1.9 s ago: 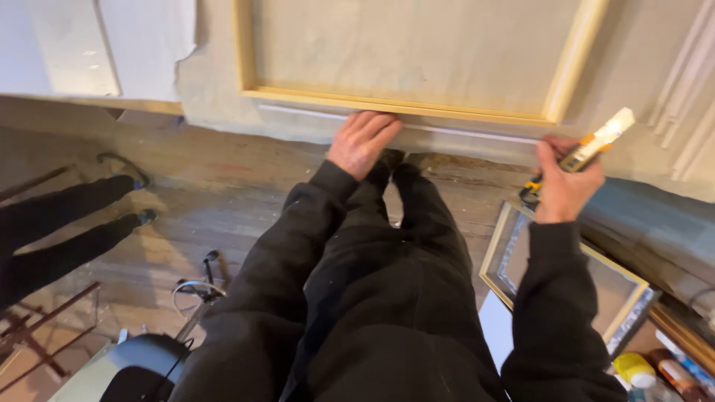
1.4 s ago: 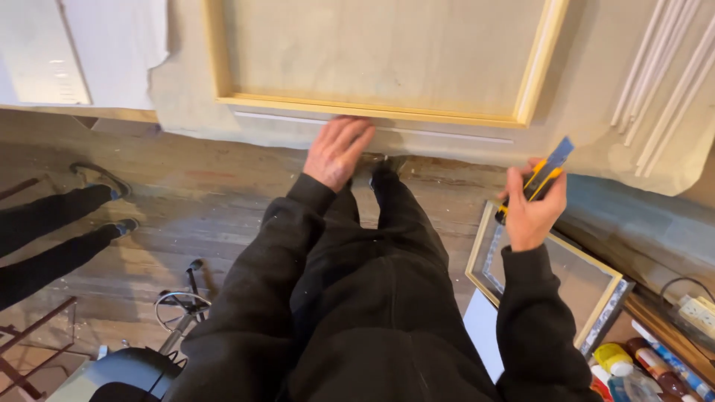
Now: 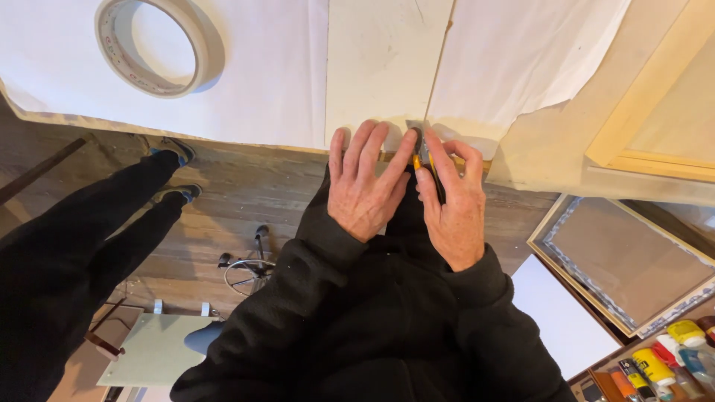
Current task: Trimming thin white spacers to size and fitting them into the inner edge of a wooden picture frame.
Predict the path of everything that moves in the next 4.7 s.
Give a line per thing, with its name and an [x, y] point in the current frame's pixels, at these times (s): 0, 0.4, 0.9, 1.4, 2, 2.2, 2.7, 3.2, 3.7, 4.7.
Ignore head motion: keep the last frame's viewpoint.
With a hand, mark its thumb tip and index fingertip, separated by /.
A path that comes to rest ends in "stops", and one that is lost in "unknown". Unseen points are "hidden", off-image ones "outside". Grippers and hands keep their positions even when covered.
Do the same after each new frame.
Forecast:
yellow and black utility knife: [427, 172] [423, 173] [423, 189] [436, 188] [436, 191] [437, 189] [438, 186] [436, 186] [429, 184] [417, 183]
white rectangular board: [383, 69] [383, 69] [397, 81] [398, 90] stops
left hand: [408, 162]/[416, 130] [405, 162]/[412, 131] [403, 159]/[403, 122] [399, 158]/[412, 149] [400, 163]/[422, 151] [401, 163]/[425, 150] [404, 167]/[422, 150] [401, 164]/[414, 143] [405, 176]/[410, 143] [401, 189]/[392, 141]
right hand: [419, 167]/[427, 129] [418, 169]/[427, 133] [424, 185]/[437, 148] [428, 185]/[441, 153] [434, 187]/[442, 153] [436, 185]/[442, 152] [437, 181]/[440, 149] [437, 178]/[435, 147] [427, 181]/[427, 149] [412, 184]/[408, 153]

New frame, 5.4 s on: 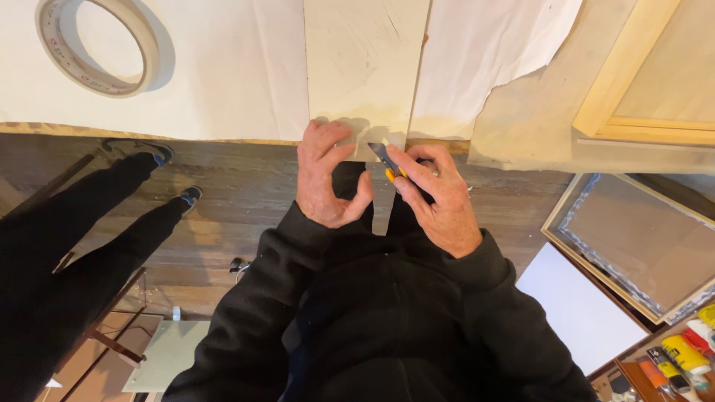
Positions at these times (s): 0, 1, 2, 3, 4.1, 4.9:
yellow and black utility knife: [399, 176] [445, 221] [637, 221] [656, 206] [649, 201] [663, 200]
small white tape piece: hidden [400, 196] [619, 159] [632, 156] [625, 151] hidden
small white tape piece: hidden hidden [572, 236] [627, 223] [626, 220] [613, 217]
left hand: [370, 167]/[355, 138] [389, 191]/[395, 191] [570, 239]/[586, 198] [626, 219]/[628, 171] [625, 215]/[627, 164] [600, 210]/[617, 165]
right hand: [396, 176]/[388, 145] [446, 221]/[434, 195] [633, 210]/[647, 179] [652, 198]/[662, 167] [645, 192]/[655, 164] [654, 195]/[665, 164]

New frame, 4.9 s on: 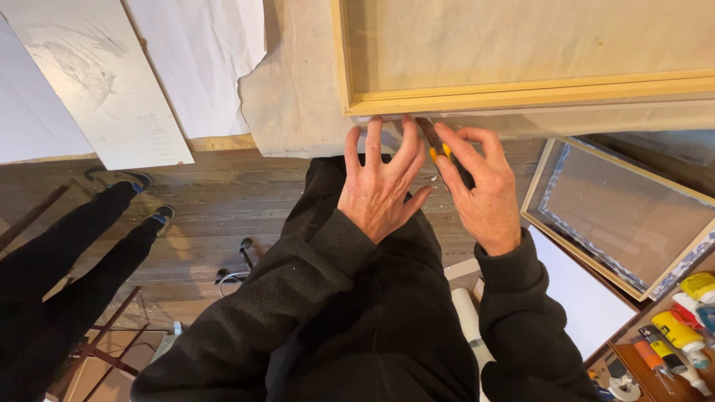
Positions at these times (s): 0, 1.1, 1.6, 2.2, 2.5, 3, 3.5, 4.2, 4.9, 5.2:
yellow and black utility knife: [446, 162] [479, 250] [546, 248] outside [699, 139] [693, 135] [694, 137] [714, 136] outside [617, 204]
small white tape piece: [431, 186] [431, 257] [494, 233] [689, 106] [671, 107] hidden hidden hidden hidden hidden
left hand: [428, 182]/[415, 134] [424, 233]/[385, 238] [491, 216]/[470, 207] [619, 157]/[672, 119] [610, 153]/[668, 115] [612, 150]/[664, 110] [614, 147]/[666, 108] [623, 132]/[657, 105] [611, 130]/[665, 104] [553, 202]/[588, 169]
right hand: [440, 158]/[437, 126] [440, 249]/[435, 239] [508, 235]/[512, 236] [701, 112]/[691, 111] [681, 112]/[675, 110] [675, 110]/[670, 109] [680, 108]/[675, 110] [689, 109]/[696, 110] [699, 132]/[708, 148] [627, 186]/[617, 181]

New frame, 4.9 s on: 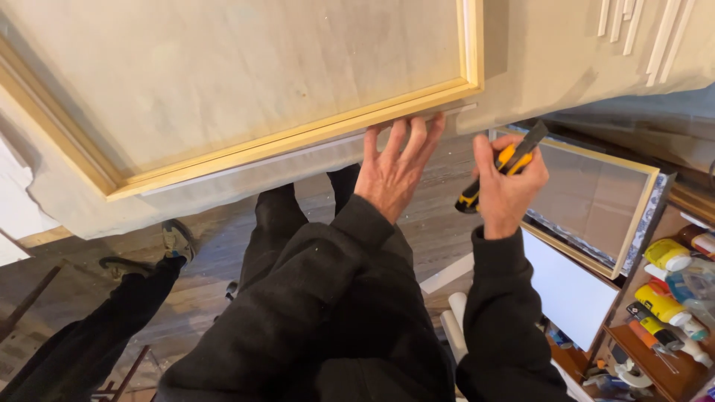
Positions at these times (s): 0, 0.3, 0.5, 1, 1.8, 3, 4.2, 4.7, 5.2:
yellow and black utility knife: [505, 165] [378, 227] [228, 241] [29, 256] [10, 251] [7, 250] [105, 265] [313, 213] [314, 200]
small white tape piece: hidden hidden hidden hidden hidden hidden [70, 234] [279, 171] [272, 165]
left hand: [411, 145]/[436, 115] [341, 229]/[336, 199] [208, 254]/[189, 232] [40, 252]/outside [59, 249]/outside [41, 252]/outside [62, 260]/[10, 240] [271, 230]/[240, 199] [296, 213]/[268, 180]
right hand: [478, 136]/[494, 149] [377, 209]/[379, 203] [224, 240]/[219, 207] [28, 252]/[7, 226] [12, 247]/outside [11, 245]/outside [107, 258]/[90, 234] [301, 214]/[302, 179] [301, 201]/[298, 167]

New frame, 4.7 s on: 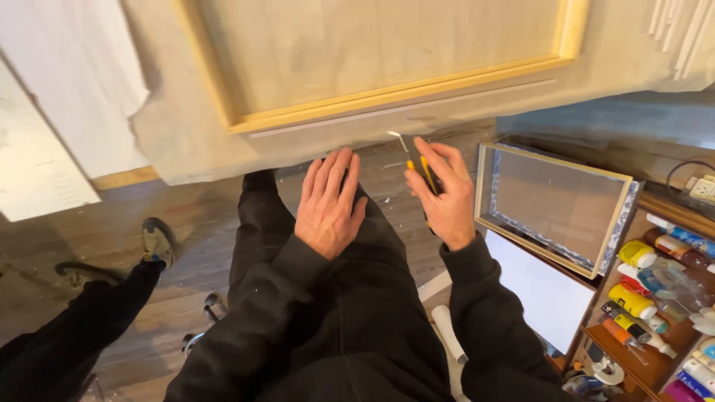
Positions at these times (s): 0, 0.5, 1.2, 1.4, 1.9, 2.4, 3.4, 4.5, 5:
yellow and black utility knife: [421, 171] [427, 158] [413, 151] [412, 151] [412, 149] [412, 149] [411, 149] stops
small white tape piece: [393, 133] [394, 125] [376, 121] [375, 121] [374, 120] [373, 120] [373, 119] [368, 120] [365, 120]
left hand: [362, 194]/[355, 155] [384, 180]/[377, 142] [379, 175]/[374, 136] [379, 173]/[374, 134] [373, 166]/[371, 129] [372, 165]/[370, 125] [371, 167]/[371, 123] [367, 163]/[365, 128] [368, 166]/[365, 122]
right hand: [407, 172]/[416, 139] [412, 159]/[418, 128] [399, 154]/[401, 121] [398, 152]/[400, 119] [398, 152]/[400, 120] [399, 151]/[400, 119] [396, 151]/[398, 119] [392, 153]/[393, 121] [391, 152]/[392, 121]

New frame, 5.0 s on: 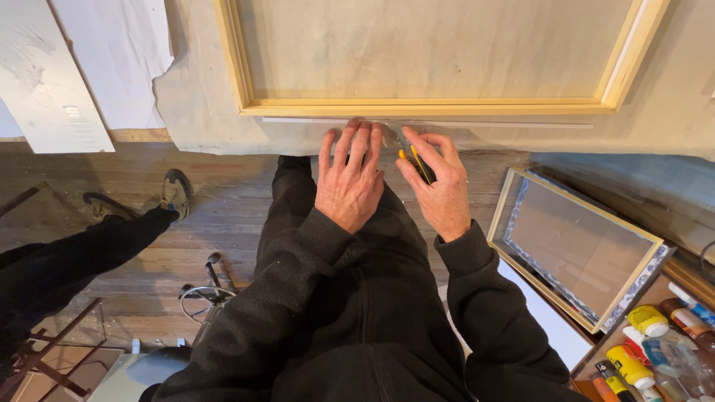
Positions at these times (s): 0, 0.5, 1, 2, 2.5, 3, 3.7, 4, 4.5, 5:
yellow and black utility knife: [413, 160] [414, 160] [423, 163] [152, 174] [117, 153] [116, 146] [114, 146] [105, 147] [103, 151] [243, 184]
small white tape piece: hidden hidden hidden hidden hidden hidden hidden hidden [65, 118] [214, 147]
left hand: [377, 167]/[378, 124] [377, 166]/[378, 123] [376, 157]/[381, 124] [133, 178]/[104, 153] [138, 168]/[104, 122] [136, 166]/[100, 118] [127, 163]/[86, 112] [122, 164]/[79, 116] [115, 165]/[75, 122] [178, 190]/[155, 155]
right hand: [398, 159]/[405, 128] [397, 160]/[404, 129] [408, 161]/[416, 130] [146, 175]/[137, 140] [110, 154]/[99, 121] [112, 148]/[100, 115] [108, 149]/[96, 116] [101, 153]/[81, 118] [99, 155]/[78, 123] [240, 185]/[239, 152]

